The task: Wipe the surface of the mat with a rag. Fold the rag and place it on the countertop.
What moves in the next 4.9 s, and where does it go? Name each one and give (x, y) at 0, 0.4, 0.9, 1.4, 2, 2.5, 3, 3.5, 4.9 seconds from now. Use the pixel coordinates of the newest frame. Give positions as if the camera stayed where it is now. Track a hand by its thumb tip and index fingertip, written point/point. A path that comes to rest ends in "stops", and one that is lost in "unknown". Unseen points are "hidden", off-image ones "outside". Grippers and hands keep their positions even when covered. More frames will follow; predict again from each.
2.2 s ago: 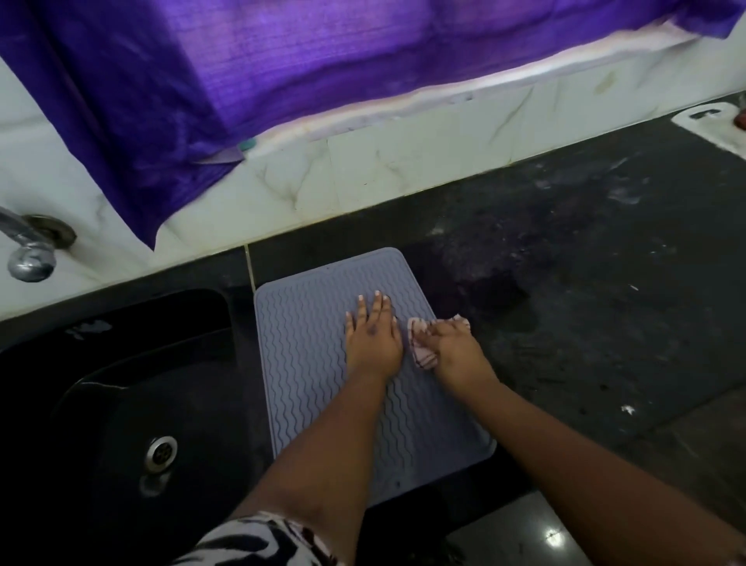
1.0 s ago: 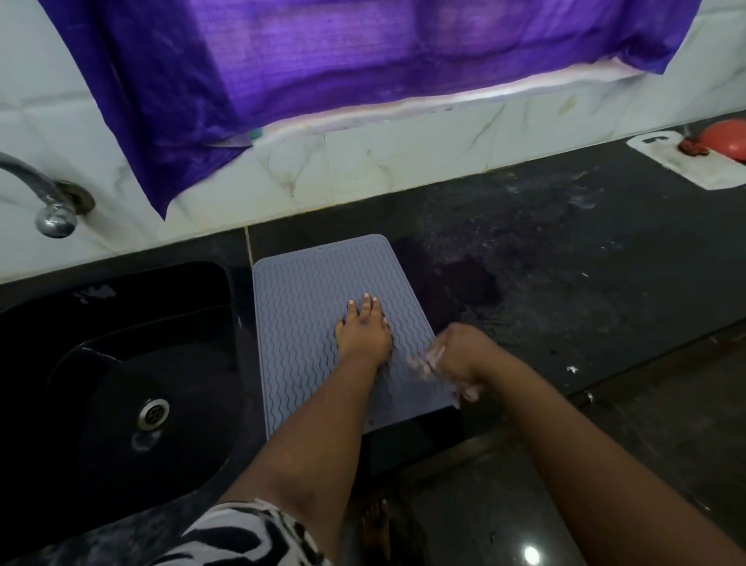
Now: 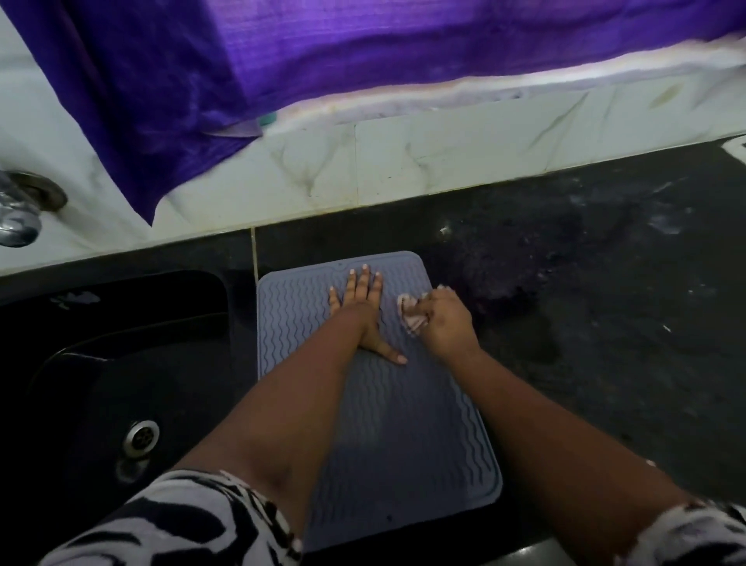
pink checkered rag: (414, 312) (415, 324) (450, 432) (479, 518) (586, 549) (580, 498) (572, 414) (527, 313) (531, 331)
left hand: (402, 363)/(374, 272) (413, 382)/(390, 306) (412, 438)/(375, 331) (409, 422)/(378, 362) (566, 548)/(562, 504) (567, 454)/(551, 443) (546, 405)/(556, 393) (511, 329)/(519, 301) (414, 514)/(383, 436)
right hand: (412, 311)/(410, 312) (415, 327)/(414, 325) (451, 451)/(436, 420) (496, 536)/(462, 498) (564, 537)/(554, 516) (608, 512)/(607, 488) (587, 420)/(578, 395) (541, 321)/(524, 296) (422, 487)/(418, 429)

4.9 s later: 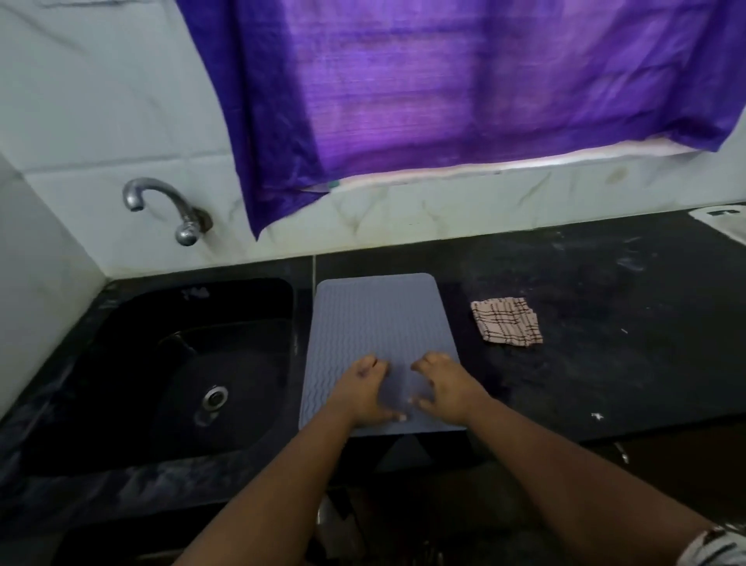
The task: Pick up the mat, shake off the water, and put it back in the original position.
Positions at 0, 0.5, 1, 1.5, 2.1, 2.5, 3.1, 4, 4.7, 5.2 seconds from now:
grey ribbed silicone drying mat: (380, 344) (381, 347) (376, 336) (376, 326) (373, 213) (389, 208) (389, 324) (397, 336) (398, 341) (398, 343)
left hand: (404, 414)/(387, 368) (345, 427)/(350, 405) (366, 391)/(348, 388) (337, 375)/(343, 360) (321, 159)/(324, 156) (332, 199)/(338, 195) (356, 391)/(352, 385) (335, 426)/(342, 407) (336, 438)/(344, 412) (335, 441)/(343, 411)
right hand: (411, 397)/(412, 365) (392, 433)/(393, 411) (427, 411)/(417, 383) (417, 381)/(419, 358) (417, 145)/(415, 140) (430, 183)/(420, 183) (457, 388)/(441, 361) (466, 410)/(452, 376) (471, 423)/(451, 385) (475, 426)/(451, 387)

